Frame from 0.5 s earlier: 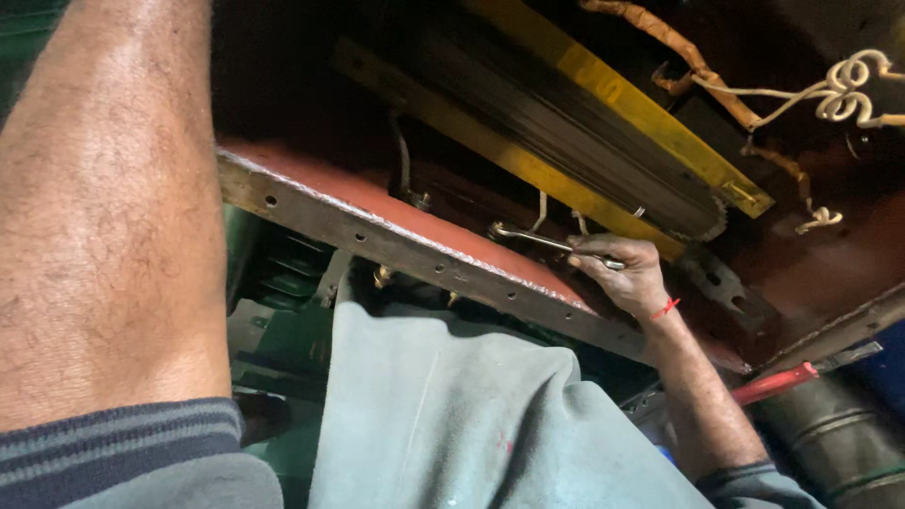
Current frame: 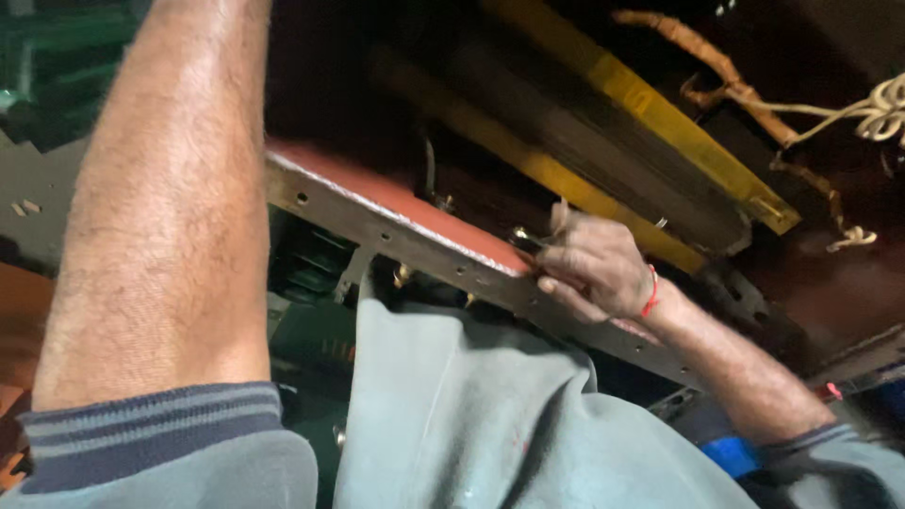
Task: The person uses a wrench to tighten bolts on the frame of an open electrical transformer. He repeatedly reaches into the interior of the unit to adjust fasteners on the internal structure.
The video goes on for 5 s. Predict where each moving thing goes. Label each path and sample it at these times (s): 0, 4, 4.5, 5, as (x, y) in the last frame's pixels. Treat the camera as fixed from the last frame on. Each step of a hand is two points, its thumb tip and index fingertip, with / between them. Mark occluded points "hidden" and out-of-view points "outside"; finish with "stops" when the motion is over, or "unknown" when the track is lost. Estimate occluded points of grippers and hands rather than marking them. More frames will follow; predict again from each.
right hand: (542, 281)/(543, 264) (471, 265)/(487, 285) (453, 260)/(471, 288) (454, 253)/(468, 282)

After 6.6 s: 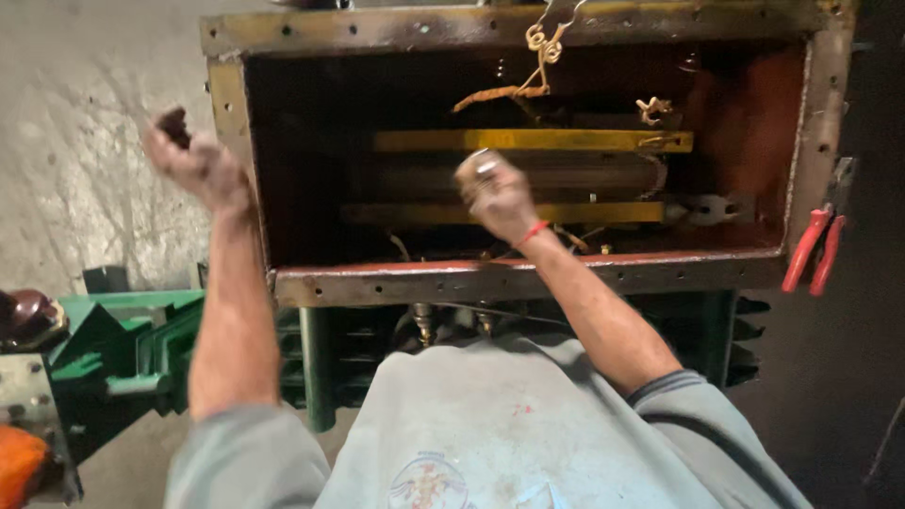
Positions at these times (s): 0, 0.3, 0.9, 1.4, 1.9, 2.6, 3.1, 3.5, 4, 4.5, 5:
silver open-ended wrench: (484, 168) (614, 192) (640, 232) (633, 229) (633, 227) (629, 235) stops
left hand: (209, 139)/(192, 118) (399, 174)/(400, 160) (485, 248)/(482, 239) (492, 245)/(495, 234) (462, 261)/(487, 246) (488, 249)/(482, 249) (488, 251)/(483, 254) (496, 250)/(485, 250) (488, 248)/(482, 254) (482, 251)/(477, 255) (483, 252)/(475, 257)
right hand: (466, 181)/(466, 187) (603, 184)/(603, 185) (634, 222)/(635, 222) (629, 218)/(629, 214) (627, 221)/(627, 217) (623, 226)/(624, 222) (622, 227)/(624, 224) stops

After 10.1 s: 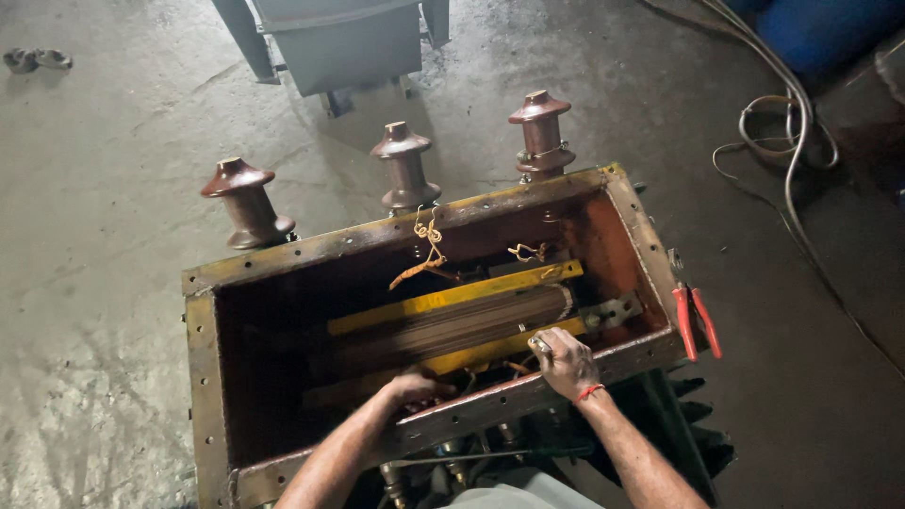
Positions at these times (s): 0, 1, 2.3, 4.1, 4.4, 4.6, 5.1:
silver open-ended wrench: (542, 345) (548, 346) (436, 365) hidden hidden (359, 398) (489, 349)
left hand: (445, 393)/(440, 399) (455, 388)/(448, 395) (260, 342)/(236, 344) unknown
right hand: (532, 341)/(537, 339) (538, 335)/(541, 332) (446, 369)/(439, 364) (379, 386)/(399, 385) (365, 375)/(386, 381) (353, 389)/(371, 395) (495, 300)/(504, 322)

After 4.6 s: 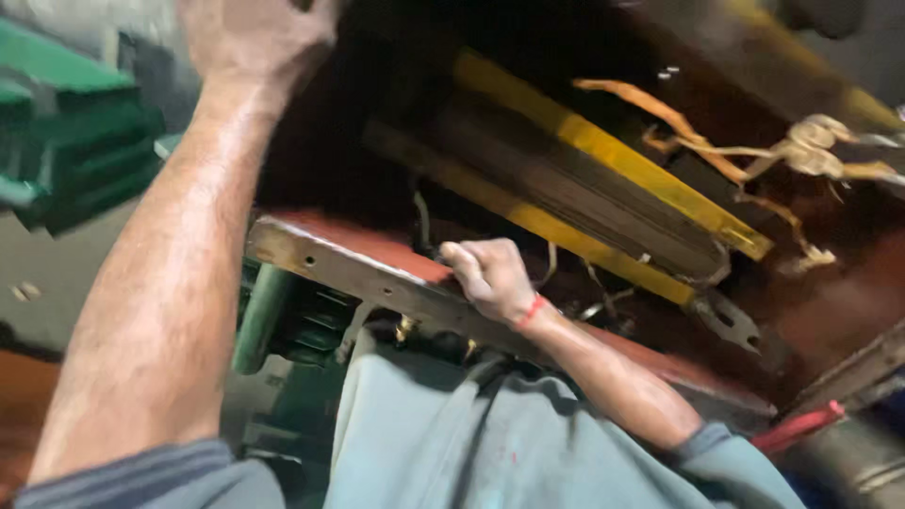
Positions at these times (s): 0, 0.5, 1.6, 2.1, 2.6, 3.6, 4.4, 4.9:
silver open-ended wrench: (444, 256) (721, 414) (693, 421) (705, 431) (657, 349) (660, 307) (649, 332) (650, 310)
left hand: (312, 1)/(292, 12) outside unknown
right hand: (446, 241)/(459, 261) (812, 371)/(776, 399) (747, 441)/(720, 427) (695, 476)/(710, 434) (631, 362)/(626, 363) (654, 328)/(657, 311) (652, 358)/(655, 332) (654, 344)/(654, 325)

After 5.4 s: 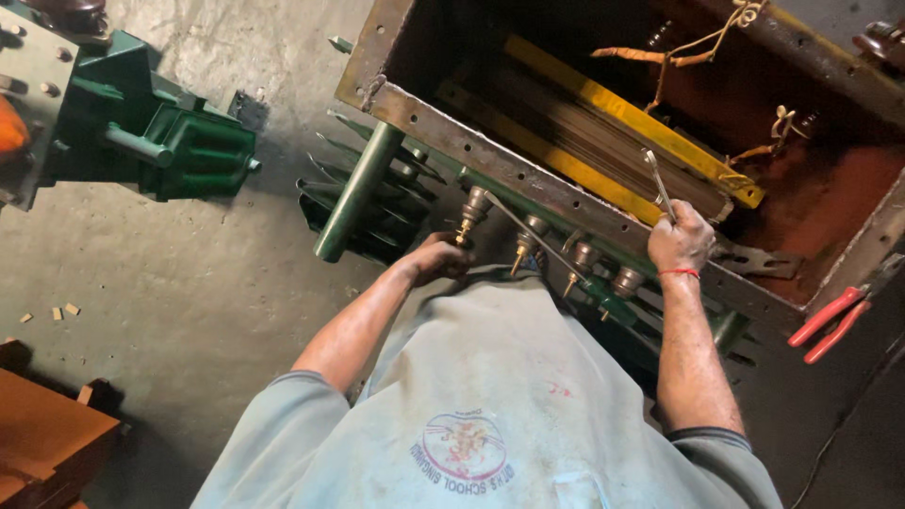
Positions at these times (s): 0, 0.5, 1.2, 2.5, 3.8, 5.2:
left hand: (468, 259)/(473, 249) (448, 239)/(450, 238) (450, 236)/(453, 237) (460, 244)/(458, 251) (480, 254)/(478, 260) (476, 262)/(476, 254)

